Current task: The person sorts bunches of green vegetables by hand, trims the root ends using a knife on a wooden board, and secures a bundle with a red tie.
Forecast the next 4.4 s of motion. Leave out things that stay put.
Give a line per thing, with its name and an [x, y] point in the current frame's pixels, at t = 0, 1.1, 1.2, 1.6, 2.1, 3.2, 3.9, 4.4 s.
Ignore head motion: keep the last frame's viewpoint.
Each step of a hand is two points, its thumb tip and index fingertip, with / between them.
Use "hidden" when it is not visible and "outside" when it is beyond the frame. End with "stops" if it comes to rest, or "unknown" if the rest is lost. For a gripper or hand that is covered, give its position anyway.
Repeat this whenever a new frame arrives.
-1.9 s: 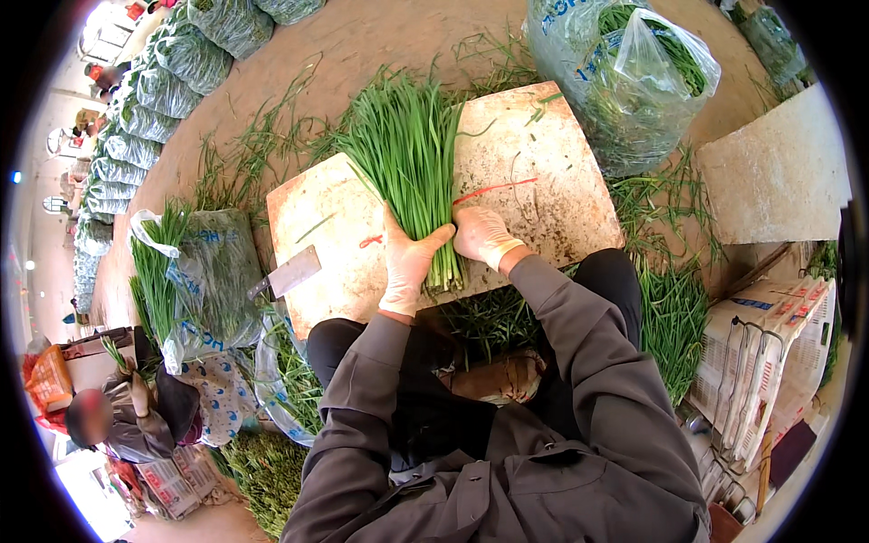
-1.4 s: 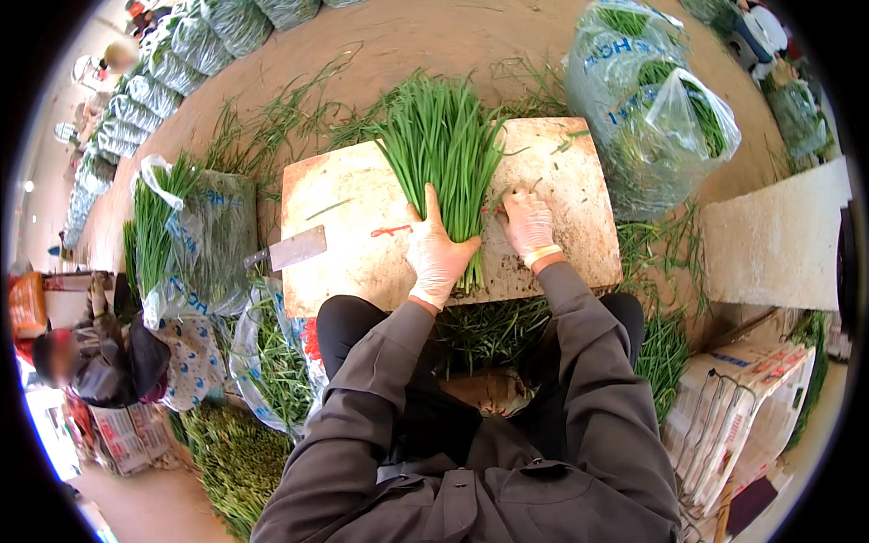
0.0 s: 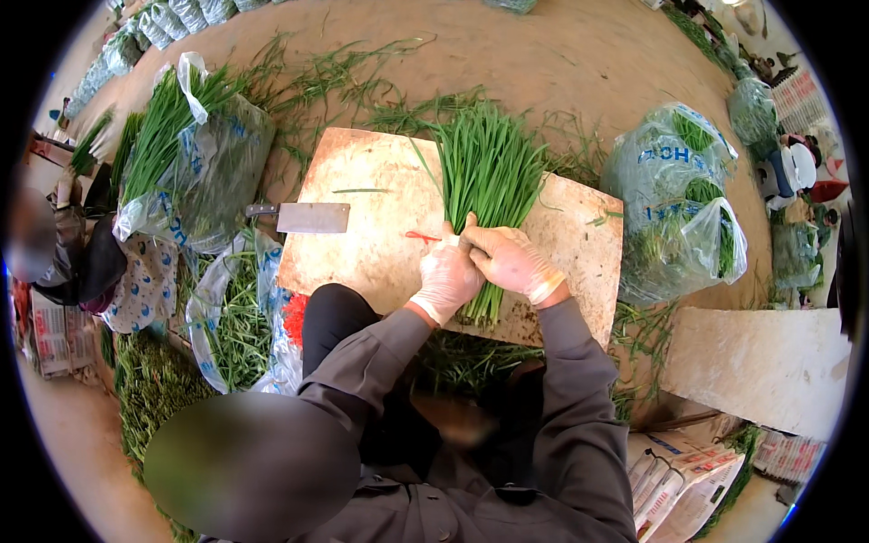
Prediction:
red tie: [426, 238] [476, 240] [478, 238] [471, 238] [478, 237] [480, 261] [487, 259] [503, 261]
left hand: [483, 255]/[472, 215] [462, 223]/[442, 203] [441, 218]/[430, 211] [412, 231]/[408, 226] [437, 240]/[433, 242] [476, 260]/[467, 251] [481, 254]/[480, 253] [487, 249]/[480, 248]
right hand: [473, 250]/[467, 242] [491, 250]/[497, 245] [498, 252]/[503, 247] [494, 250]/[499, 247] [493, 248]/[499, 246] [495, 273]/[502, 268] [494, 263]/[502, 260] [552, 220]/[556, 220]

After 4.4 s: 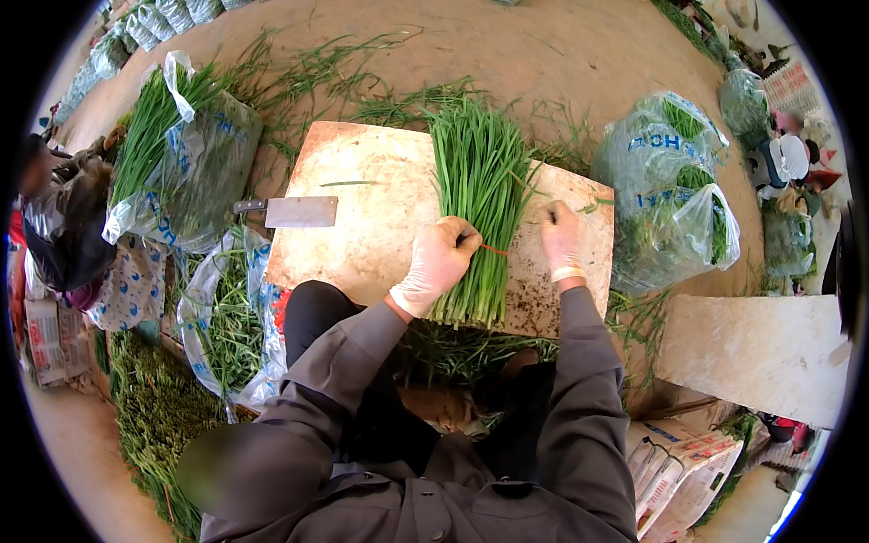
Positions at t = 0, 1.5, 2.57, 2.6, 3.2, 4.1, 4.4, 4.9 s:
bunch of green chives: [478, 201] [478, 201] [483, 219] [481, 218] [495, 230] [460, 200] [444, 195] [424, 143]
red tie: [493, 250] [486, 250] [482, 251] [481, 250] [502, 243] [481, 235] [463, 207] [449, 223]
left hand: [476, 238]/[469, 237] [473, 251]/[477, 245] [436, 222]/[435, 233] [437, 225]/[440, 239] [488, 260]/[500, 257] [487, 246]/[481, 220] [461, 221]/[464, 205] [447, 241]/[439, 191]
right hand: [541, 208]/[545, 208] [516, 245]/[505, 246] [474, 275]/[516, 250] [469, 278]/[509, 247] [514, 287]/[513, 256] [478, 348]/[469, 329] [460, 395]/[459, 396] [524, 288]/[540, 254]

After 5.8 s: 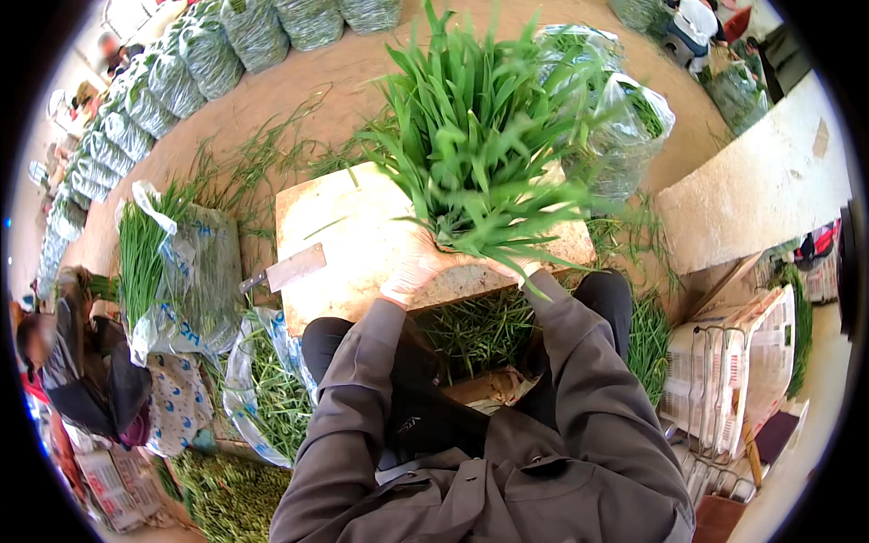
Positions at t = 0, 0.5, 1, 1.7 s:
bunch of green chives: [478, 156] [398, 151] [365, 164] [375, 144]
left hand: [475, 260]/[461, 211] [427, 254]/[426, 242] [447, 250]/[440, 228] [440, 204]/[403, 176]
right hand: [467, 260]/[464, 208] [454, 252]/[452, 202] [442, 252]/[449, 202] [453, 253]/[462, 185]

